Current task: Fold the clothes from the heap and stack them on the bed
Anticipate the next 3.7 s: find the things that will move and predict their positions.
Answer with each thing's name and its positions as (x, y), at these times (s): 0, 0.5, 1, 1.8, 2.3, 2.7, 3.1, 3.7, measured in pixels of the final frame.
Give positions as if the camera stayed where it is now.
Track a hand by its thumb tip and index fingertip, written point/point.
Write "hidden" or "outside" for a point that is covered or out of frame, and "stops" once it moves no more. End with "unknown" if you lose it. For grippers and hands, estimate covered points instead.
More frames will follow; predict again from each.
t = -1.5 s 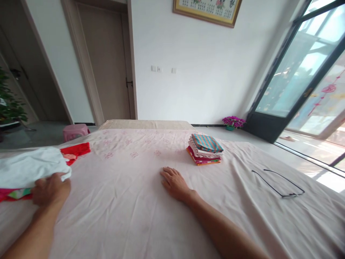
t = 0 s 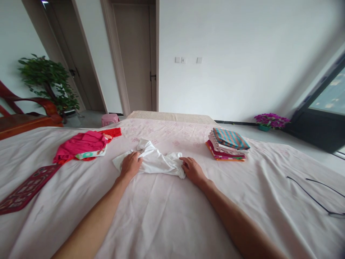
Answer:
white T-shirt: (154, 161) (154, 161) (165, 162) (168, 161) (169, 169) stops
left hand: (140, 157)/(140, 159) (139, 156)/(139, 154) (140, 160)/(143, 158) (143, 158)/(147, 157) (148, 159)/(150, 155) (149, 162)/(149, 161) (147, 157)/(145, 150) (148, 157)/(148, 156)
right hand: (184, 166)/(180, 159) (181, 166)/(180, 166) (197, 156)/(195, 158) (197, 156)/(196, 159) (199, 155)/(197, 156) (192, 157)/(190, 157) (192, 156)/(189, 158) (194, 155)/(191, 157)

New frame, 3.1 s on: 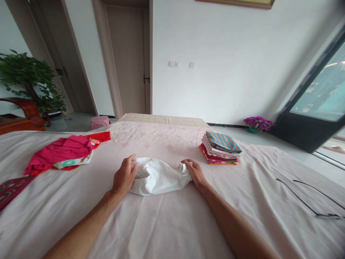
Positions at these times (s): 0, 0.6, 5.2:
white T-shirt: (160, 177) (161, 178) (151, 165)
left hand: (136, 164)/(135, 156) (137, 164)/(138, 163) unknown
right hand: (185, 161)/(181, 163) (187, 160)/(184, 162) (196, 185)/(199, 191)

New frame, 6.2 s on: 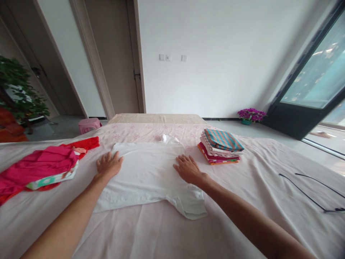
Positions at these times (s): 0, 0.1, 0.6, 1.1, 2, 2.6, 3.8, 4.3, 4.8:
white T-shirt: (148, 175) (150, 175) (150, 176) (146, 175) (147, 173) (146, 175) (145, 164) (145, 171) (143, 171)
left hand: (123, 157)/(118, 153) (130, 155)/(125, 151) (131, 152)/(129, 146) (122, 161)/(116, 155) (111, 190)/(114, 181) (112, 195)/(109, 196) (101, 179)/(99, 169) (104, 181)/(105, 172) (99, 181)/(101, 172)
right hand: (174, 166)/(175, 158) (170, 160)/(172, 153) (170, 152)/(173, 145) (170, 159)/(173, 150) (186, 185)/(185, 185) (191, 204)/(185, 199) (187, 164)/(189, 161) (195, 181)/(188, 176) (172, 166)/(171, 163)

